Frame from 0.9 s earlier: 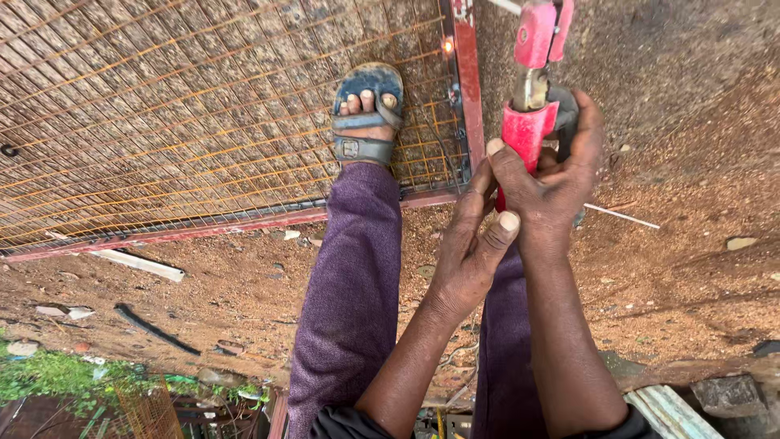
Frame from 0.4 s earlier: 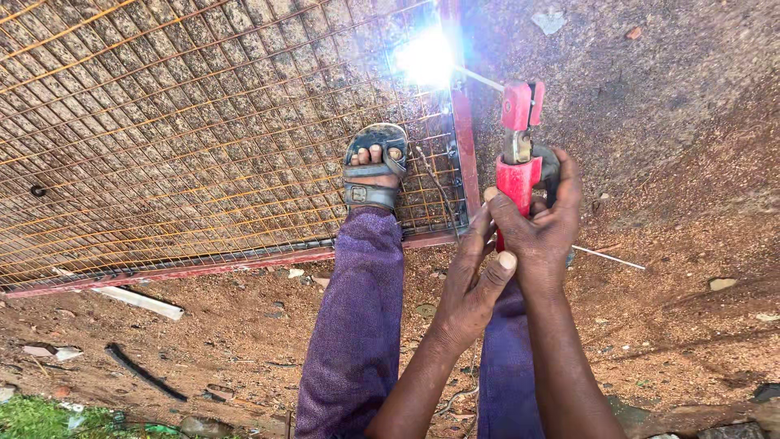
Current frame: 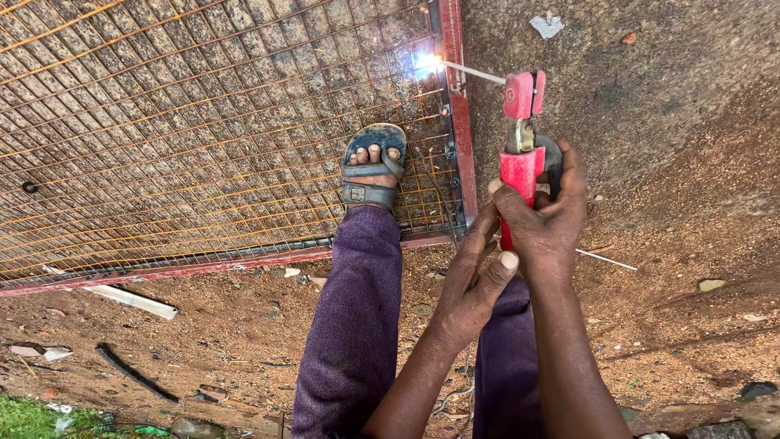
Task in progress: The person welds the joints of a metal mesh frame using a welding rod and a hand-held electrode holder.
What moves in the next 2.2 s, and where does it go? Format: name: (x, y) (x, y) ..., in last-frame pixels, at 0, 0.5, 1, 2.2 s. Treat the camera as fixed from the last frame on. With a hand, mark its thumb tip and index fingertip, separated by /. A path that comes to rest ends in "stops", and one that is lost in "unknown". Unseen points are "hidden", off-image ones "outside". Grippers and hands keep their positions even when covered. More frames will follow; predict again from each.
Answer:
welding rod: (473, 72) (486, 59) (474, 79) (475, 91)
left hand: (511, 256)/(493, 198) (511, 261)/(499, 198) (512, 256)/(498, 200) (507, 237)/(490, 193)
right hand: (497, 186)/(556, 141) (504, 191)/(563, 145) (498, 193)/(556, 145) (495, 200)/(545, 160)

